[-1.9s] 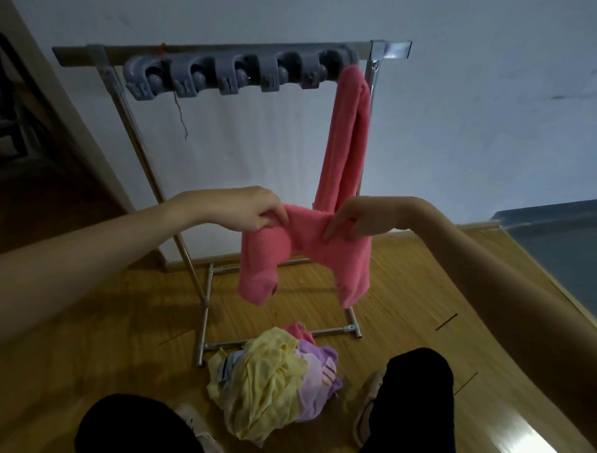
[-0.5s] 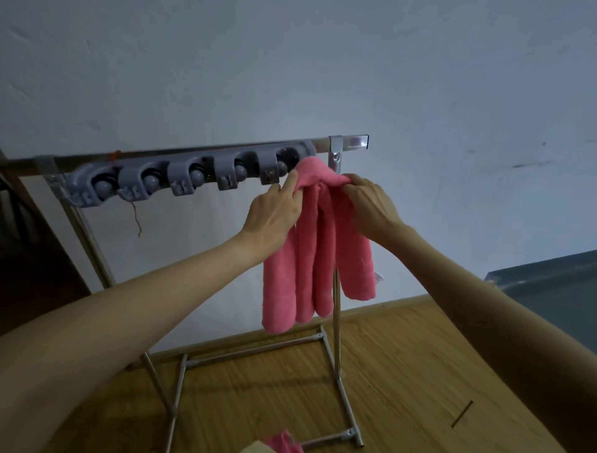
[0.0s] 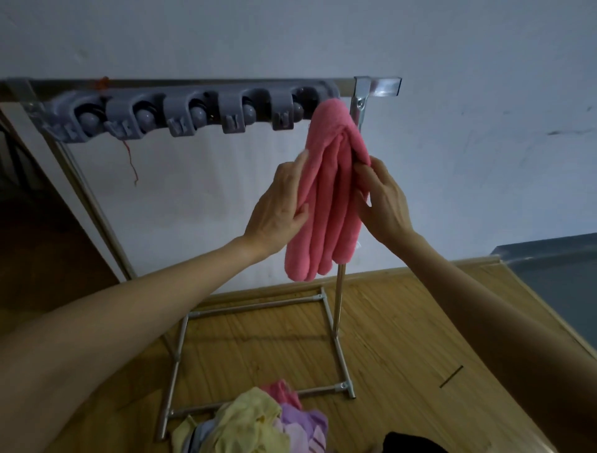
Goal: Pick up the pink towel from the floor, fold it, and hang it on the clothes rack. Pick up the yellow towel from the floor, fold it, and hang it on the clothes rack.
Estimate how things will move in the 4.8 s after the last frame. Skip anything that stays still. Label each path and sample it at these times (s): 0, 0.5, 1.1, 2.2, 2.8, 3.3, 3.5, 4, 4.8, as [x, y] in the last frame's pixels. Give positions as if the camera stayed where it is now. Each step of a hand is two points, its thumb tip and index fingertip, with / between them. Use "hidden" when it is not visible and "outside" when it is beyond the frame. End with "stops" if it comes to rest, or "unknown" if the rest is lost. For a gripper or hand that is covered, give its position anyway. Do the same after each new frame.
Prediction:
pink towel: [330, 121] [228, 229] stops
yellow towel: [250, 420] [250, 420] [250, 420] [208, 399] outside outside outside outside outside
left hand: [307, 202]/[306, 154] [282, 306]/[277, 278] outside/[208, 448] [237, 408]/[231, 422] [206, 403]/[204, 421] [193, 367]/[205, 372] [164, 374]/[165, 361] [148, 408]/[153, 426] [77, 377]/[85, 383]
right hand: [358, 189]/[352, 168] [332, 293]/[343, 267] outside/[275, 432] [255, 423]/[251, 408] [242, 415]/[244, 422] [205, 376]/[201, 384] [201, 333]/[198, 329] [211, 313]/[199, 323] [224, 422]/[221, 400]

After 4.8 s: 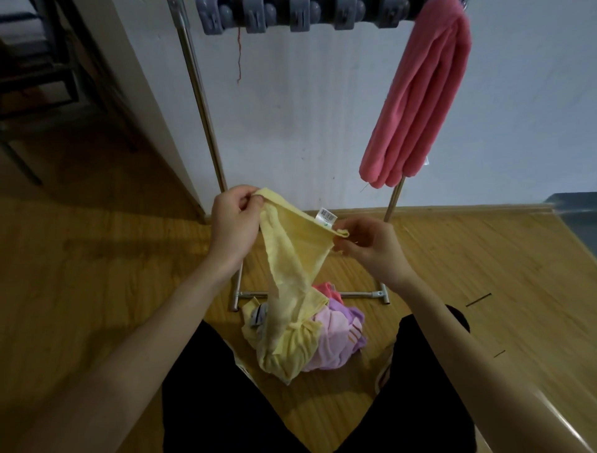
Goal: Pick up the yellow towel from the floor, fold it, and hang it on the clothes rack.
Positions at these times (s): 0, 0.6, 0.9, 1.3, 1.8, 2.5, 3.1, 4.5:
yellow towel: [294, 262] [290, 260] [281, 249] [284, 254] [295, 258] [322, 241] [314, 266] [317, 269]
left hand: [258, 192]/[271, 189] [247, 175]/[260, 174] [249, 170]/[260, 166] [249, 166]/[259, 161] [238, 156]/[242, 160] [272, 154]/[304, 126] [295, 236]/[320, 227] [344, 175]/[335, 171]
right hand: [337, 243]/[336, 230] [333, 232]/[338, 231] [309, 264]/[300, 264] [284, 268]/[293, 263] [344, 191]/[346, 193] [375, 140]/[382, 132] [346, 164]/[340, 160] [345, 166]/[343, 162]

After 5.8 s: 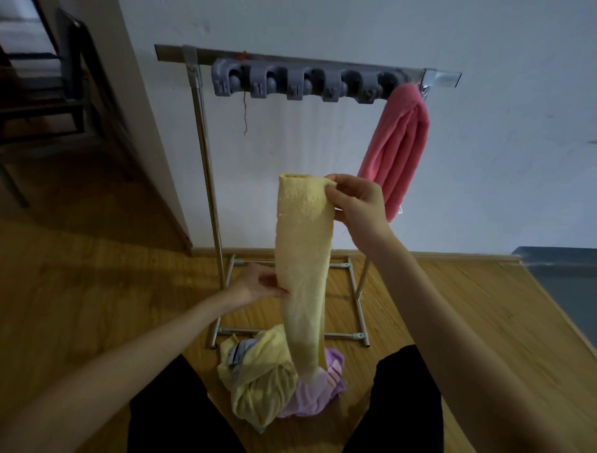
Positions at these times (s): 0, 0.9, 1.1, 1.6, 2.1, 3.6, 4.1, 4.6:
yellow towel: [304, 271] [287, 300] [288, 300] [291, 306] [308, 275] [376, 79] [369, 103] [368, 111]
left hand: [290, 296]/[291, 282] [297, 277]/[300, 277] [304, 279]/[306, 284] [302, 284]/[301, 288] [284, 262]/[293, 264] [349, 85]/[358, 73] [346, 120]/[361, 104] [356, 151]/[349, 138]
right hand: [328, 190]/[322, 186] [353, 317]/[354, 310] [346, 329]/[344, 320] [302, 304]/[298, 300] [347, 261]/[341, 248] [388, 110]/[389, 90] [385, 144]/[374, 114] [371, 153]/[387, 143]

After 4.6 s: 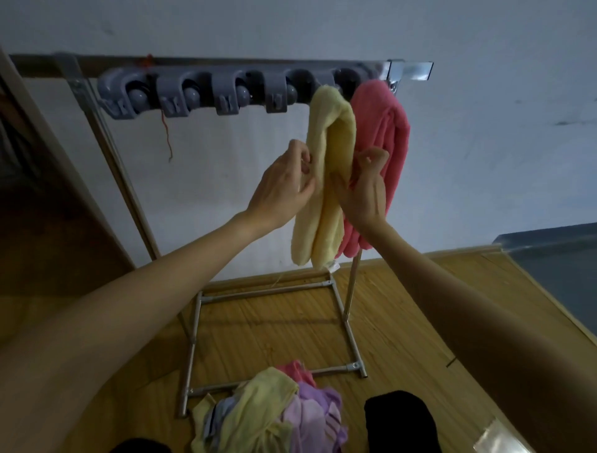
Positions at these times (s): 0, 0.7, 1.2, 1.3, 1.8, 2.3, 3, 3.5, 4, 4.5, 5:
yellow towel: [328, 117] [300, 188] [283, 208] [284, 205] [297, 224] [315, 184] stops
yellow towel: [259, 411] [259, 411] [259, 411] [259, 411] [259, 411] [259, 411] [250, 393] [248, 396] [238, 395] [223, 441] hidden
left hand: [320, 174]/[309, 157] [274, 227]/[269, 228] [248, 224]/[245, 227] [248, 225]/[245, 227] [286, 240]/[282, 241] [259, 345]/[259, 338] [247, 440]/[244, 443] [250, 446]/[249, 445] [233, 404]/[233, 407] [245, 375]/[246, 375] [234, 327]/[234, 329]
right hand: [340, 173]/[359, 158] [315, 220]/[320, 213] [293, 233]/[300, 214] [297, 230]/[301, 218] [326, 231]/[322, 232] [303, 338]/[301, 326] [285, 433]/[287, 437] [277, 437]/[273, 433] [259, 420]/[256, 404] [263, 381]/[263, 376] [282, 387]/[286, 391]

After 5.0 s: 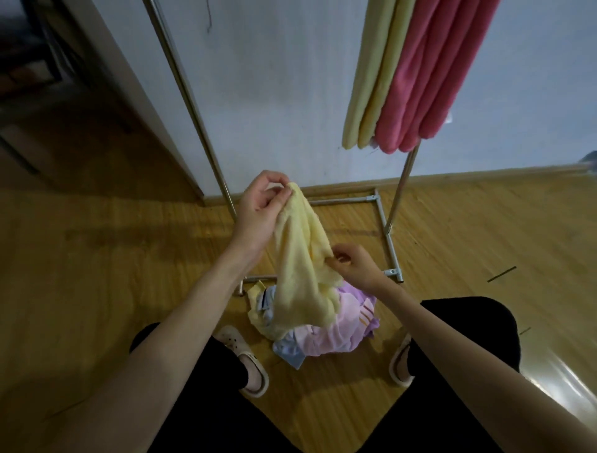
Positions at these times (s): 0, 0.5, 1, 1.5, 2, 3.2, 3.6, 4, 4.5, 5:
yellow towel: [302, 266] [327, 249] [305, 278] [300, 283] [279, 251] [259, 291] [261, 327] [280, 337] [279, 334] [317, 290]
left hand: [288, 190]/[288, 188] [295, 216]/[298, 213] [305, 251]/[302, 214] [292, 170]/[298, 176] [257, 117]/[266, 122] [241, 209]/[261, 185] [306, 173]/[309, 167] [311, 175]/[314, 163] [312, 175]/[305, 165] [276, 241]/[275, 223]
right hand: [327, 260]/[331, 265] [344, 185]/[333, 200] [307, 199]/[292, 214] [302, 216]/[292, 226] [322, 252]/[326, 244] [330, 151]/[330, 182] [308, 160]/[295, 167] [324, 179]/[304, 171] [320, 187]/[304, 170] [368, 163]/[351, 156]

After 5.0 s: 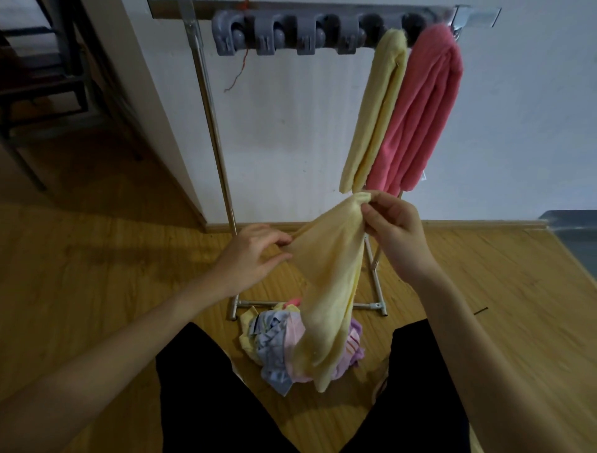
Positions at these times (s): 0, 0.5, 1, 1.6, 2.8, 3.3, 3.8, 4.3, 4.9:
yellow towel: [331, 280] [320, 273] [318, 269] [322, 272] [318, 266] [315, 248] [303, 241] [321, 251] [308, 241]
left hand: [291, 258]/[291, 244] [277, 193]/[276, 187] [269, 186]/[269, 184] [274, 243]/[309, 246] [348, 176]/[334, 171] [347, 157]/[330, 149] [293, 268]/[294, 252] [298, 264]/[297, 265] [323, 212]/[325, 221]
right hand: [363, 206]/[351, 200] [379, 197]/[369, 195] [365, 186]/[356, 186] [355, 179]/[344, 176] [350, 177]/[341, 169] [337, 167]/[337, 153] [323, 159]/[322, 154] [398, 199]/[399, 194] [341, 283]/[340, 253]

